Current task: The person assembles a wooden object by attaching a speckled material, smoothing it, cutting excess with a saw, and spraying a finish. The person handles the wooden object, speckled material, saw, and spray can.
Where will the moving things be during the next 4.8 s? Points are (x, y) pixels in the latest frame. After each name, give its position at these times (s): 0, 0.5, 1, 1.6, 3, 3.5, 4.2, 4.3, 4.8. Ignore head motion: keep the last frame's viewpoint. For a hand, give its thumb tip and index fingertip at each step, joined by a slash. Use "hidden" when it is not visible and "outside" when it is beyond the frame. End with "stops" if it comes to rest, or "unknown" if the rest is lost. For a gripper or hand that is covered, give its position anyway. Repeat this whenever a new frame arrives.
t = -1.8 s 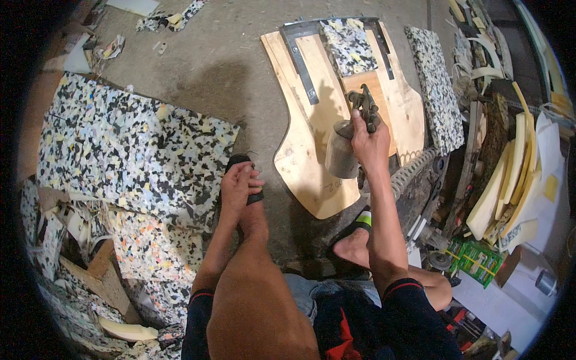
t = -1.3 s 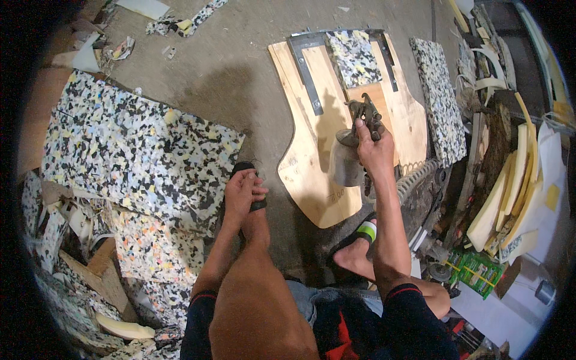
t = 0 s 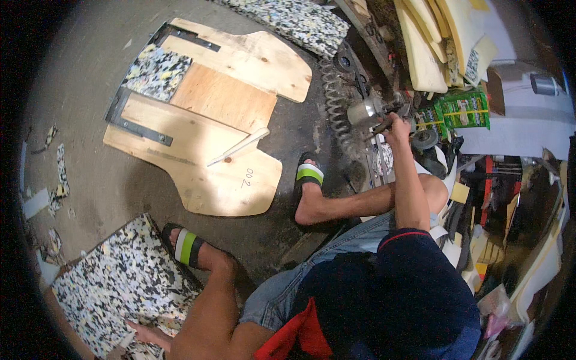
metal spray gun with canister: (371, 112) (360, 127) stops
large speckled foam sheet: (124, 286) (117, 276) (82, 272) (150, 218) (158, 183) (155, 178) (151, 173) stops
left hand: (123, 312)/(124, 322) (112, 322)/(112, 317) (105, 318)/(101, 309) (90, 282)/(90, 251) (120, 146)/(125, 153) (119, 142)/(123, 144) (115, 134)/(118, 142) (112, 131)/(117, 141) (117, 135)/(119, 145)
right hand: (389, 112)/(391, 113) (372, 121)/(378, 123) (270, 167)/(269, 159) (260, 166)/(265, 150) (289, 212)/(297, 209) (286, 211)/(306, 200) (286, 211)/(304, 199) (287, 211)/(304, 199) (291, 213)/(299, 203)

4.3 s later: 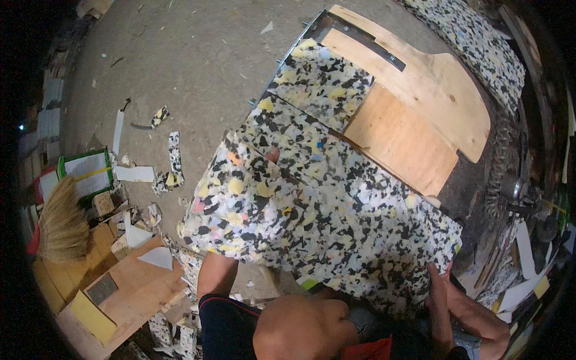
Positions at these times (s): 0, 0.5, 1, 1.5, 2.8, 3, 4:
large speckled foam sheet: (320, 207) (320, 205) (325, 204) (337, 212) (355, 221) (352, 220) (330, 202)
left hand: (267, 142)/(266, 143) (271, 143)/(267, 144) (270, 140)/(267, 140) (260, 139)/(264, 140) (233, 173)/(244, 171) (227, 175)/(239, 170) (212, 173)/(229, 164)
right hand: (431, 267)/(446, 254) (431, 267)/(440, 256) (430, 268)/(438, 260) (425, 272)/(441, 264) (467, 239)/(459, 233) (474, 244)/(464, 237) (456, 254)/(460, 243)

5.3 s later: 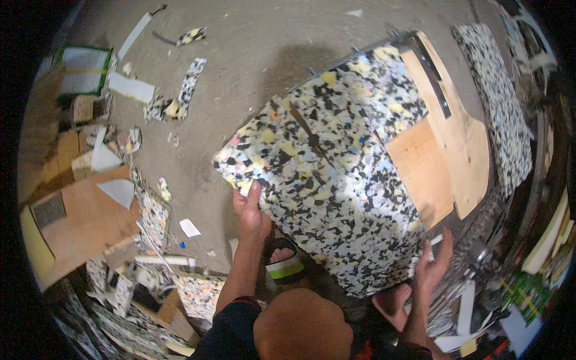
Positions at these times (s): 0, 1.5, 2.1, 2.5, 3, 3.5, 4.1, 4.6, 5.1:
large speckled foam sheet: (328, 184) (318, 183) (324, 191) (340, 199) (354, 207) (355, 206) (328, 198) (334, 195) (338, 207)
left hand: (255, 184)/(248, 169) (259, 182)/(249, 166) (256, 179)/(249, 163) (251, 177)/(232, 165) (381, 195)/(396, 180) (381, 192)/(394, 185) (271, 230)/(263, 228) (285, 224)/(272, 216) (280, 213)/(269, 215)
right hand: (425, 242)/(440, 232) (295, 135)/(316, 92) (292, 120)/(320, 83) (327, 148)/(353, 119) (411, 241)/(421, 239) (406, 245)/(413, 244) (407, 240)/(417, 244) (411, 239)/(417, 246) (402, 259)/(416, 250)

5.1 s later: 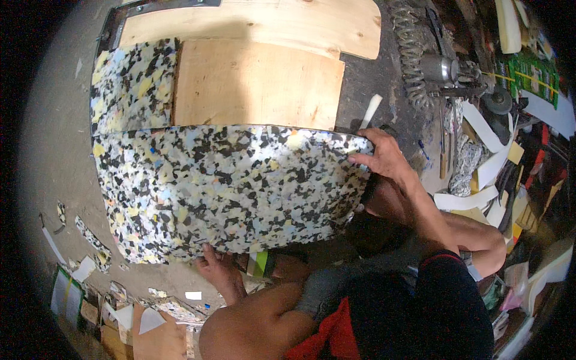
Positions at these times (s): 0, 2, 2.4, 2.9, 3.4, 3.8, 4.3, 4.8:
large speckled foam sheet: (229, 189) (181, 206) (185, 204) (177, 209) (173, 204) (167, 205) (170, 204) (188, 200)
left hand: (202, 241)/(203, 246) (139, 234)/(132, 228) (135, 226)/(130, 222) (133, 211)/(126, 218) (135, 209)/(133, 210) (130, 202)/(124, 199) (131, 202)/(122, 195) (133, 180)/(109, 178)
right hand: (351, 156)/(360, 133) (182, 195)/(151, 164) (181, 186)/(155, 157) (181, 191)/(158, 153) (191, 183)/(160, 155) (183, 194)/(151, 163) (151, 197)/(121, 157) (143, 184)/(114, 152)

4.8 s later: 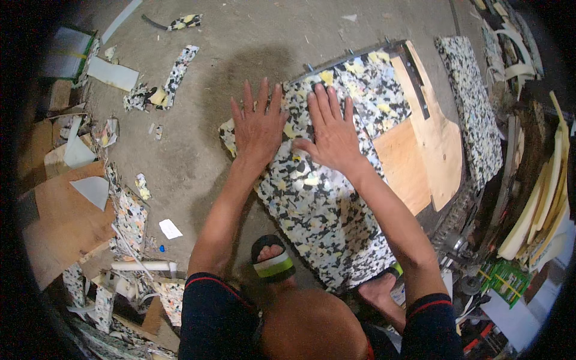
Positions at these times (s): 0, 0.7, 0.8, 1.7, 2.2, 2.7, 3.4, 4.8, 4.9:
large speckled foam sheet: (311, 178) (321, 183) (314, 179) (313, 173) (309, 173) stops
left hand: (283, 114)/(276, 86) (267, 141)/(242, 120) (258, 179)/(236, 170) (277, 205)/(286, 188) (274, 195)/(266, 176) (274, 195)/(285, 171) (289, 178)/(280, 163) (265, 146)/(248, 151) (266, 147)/(248, 152)
right hand: (300, 130)/(317, 90) (331, 143)/(347, 113) (331, 164)/(351, 131) (321, 182)/(341, 146) (310, 180)/(325, 144) (313, 178)/(328, 139) (320, 164)/(335, 133) (295, 151)/(311, 110) (293, 148)/(311, 105)

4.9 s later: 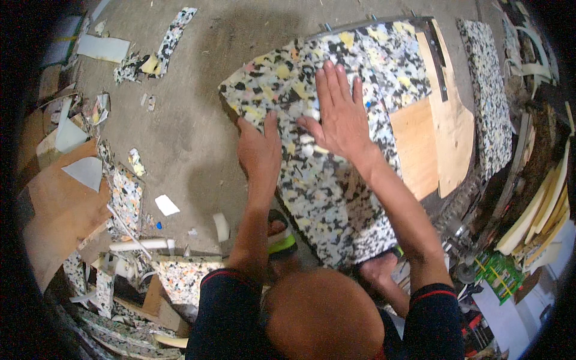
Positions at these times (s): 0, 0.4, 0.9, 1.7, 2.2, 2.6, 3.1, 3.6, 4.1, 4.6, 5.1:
large speckled foam sheet: (317, 148) (323, 147) (326, 155) (325, 155) (335, 166) (334, 164) (319, 146) (327, 144) (330, 146) (317, 152) (337, 155)
left hand: (270, 115)/(250, 120) (267, 114)/(243, 119) (261, 112)/(238, 116) (264, 110)/(239, 115) (313, 174)/(291, 141) (341, 203)/(347, 175) (378, 202)/(388, 178) (338, 131)/(320, 89) (272, 65)/(253, 49) (283, 52)/(261, 47) (288, 92)/(265, 60)
right hand: (301, 117)/(323, 71) (300, 86)/(335, 45) (291, 71)/(337, 40) (336, 161)/(363, 128) (344, 200)/(373, 179) (350, 217)/(377, 194) (355, 218)/(383, 200) (335, 201)/(357, 173) (307, 135)/(330, 94) (286, 104)/(306, 59) (315, 180)/(335, 142)

